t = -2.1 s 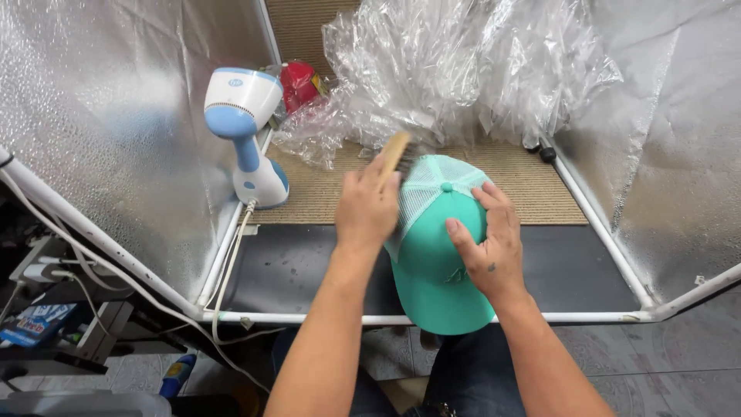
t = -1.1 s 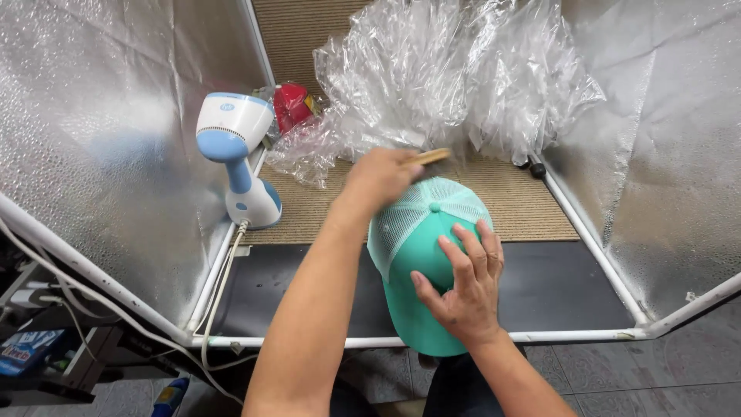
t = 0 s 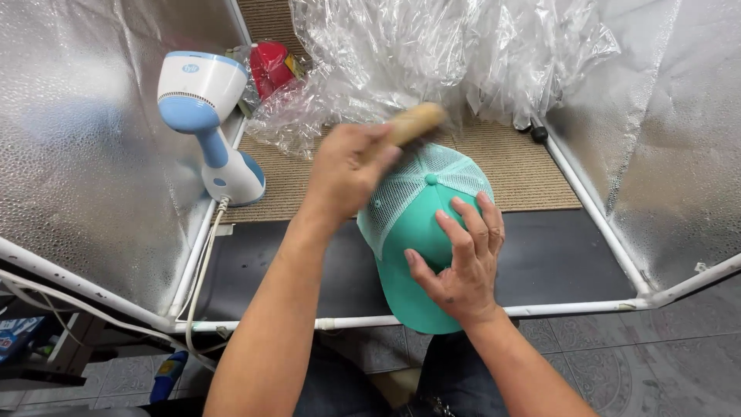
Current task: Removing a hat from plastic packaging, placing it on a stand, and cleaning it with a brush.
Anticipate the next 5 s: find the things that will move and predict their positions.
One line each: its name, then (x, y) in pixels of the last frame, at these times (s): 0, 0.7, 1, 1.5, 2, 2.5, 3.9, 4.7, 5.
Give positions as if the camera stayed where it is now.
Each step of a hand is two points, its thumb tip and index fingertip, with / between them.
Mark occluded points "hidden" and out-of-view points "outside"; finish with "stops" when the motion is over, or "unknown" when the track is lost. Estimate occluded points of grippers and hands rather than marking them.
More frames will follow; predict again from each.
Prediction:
wooden bristle brush: (403, 130) (442, 144) (390, 140) (423, 158) (365, 189) (351, 218) (336, 212) (381, 157) (383, 158)
left hand: (392, 149)/(389, 131) (423, 160)/(427, 144) (394, 142)/(382, 141) (418, 184)/(421, 158) (364, 221)/(340, 184) (363, 238)/(336, 212) (353, 233)/(331, 210) (391, 184)/(383, 156) (391, 185)/(390, 158)

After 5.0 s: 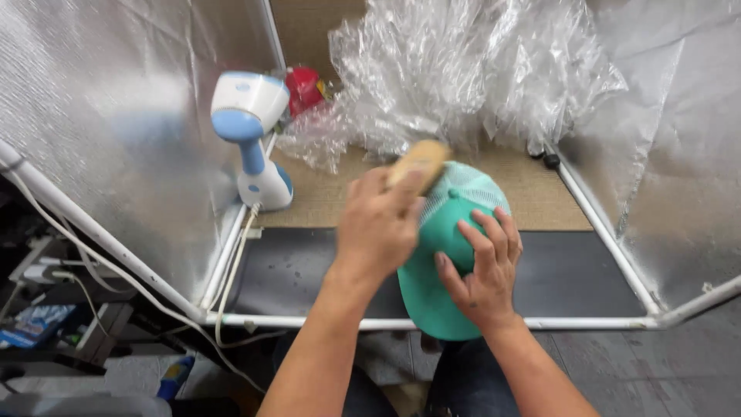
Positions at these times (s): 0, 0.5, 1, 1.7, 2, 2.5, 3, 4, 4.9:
wooden bristle brush: (415, 175) (368, 218) (375, 220) (408, 204) (391, 176) (426, 183) (420, 203) (433, 164) (439, 172)
left hand: (421, 199)/(421, 175) (374, 225)/(366, 216) (383, 234)/(369, 219) (414, 236)/(402, 210) (391, 186)/(385, 177) (426, 218)/(420, 192) (417, 228)/(402, 200) (432, 276)/(387, 244) (493, 246)/(480, 214)
right hand: (439, 256)/(462, 225) (438, 258)/(460, 227) (437, 258)/(460, 228) (437, 259)/(460, 229) (438, 260)/(460, 229) (437, 262)/(460, 229) (438, 258)/(460, 227) (438, 175)/(433, 156) (454, 180)/(451, 160)

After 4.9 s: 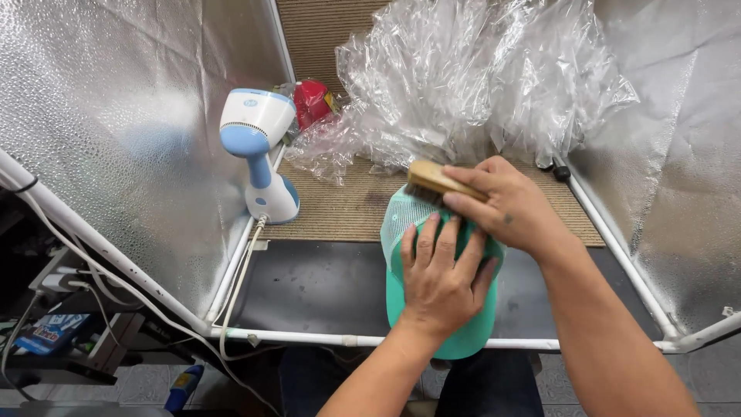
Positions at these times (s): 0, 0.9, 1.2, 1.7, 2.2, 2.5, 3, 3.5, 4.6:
wooden bristle brush: (442, 184) (484, 177) (439, 177) (437, 174) (490, 189) (426, 186) (470, 156) (511, 255) (475, 216)
right hand: (457, 193)/(454, 172) (467, 172)/(473, 172) (448, 190)/(447, 168) (450, 179)/(448, 158) (480, 186)/(483, 194) (437, 191)/(435, 173) (473, 169)/(473, 161) (505, 215)/(502, 213) (488, 240)/(496, 207)

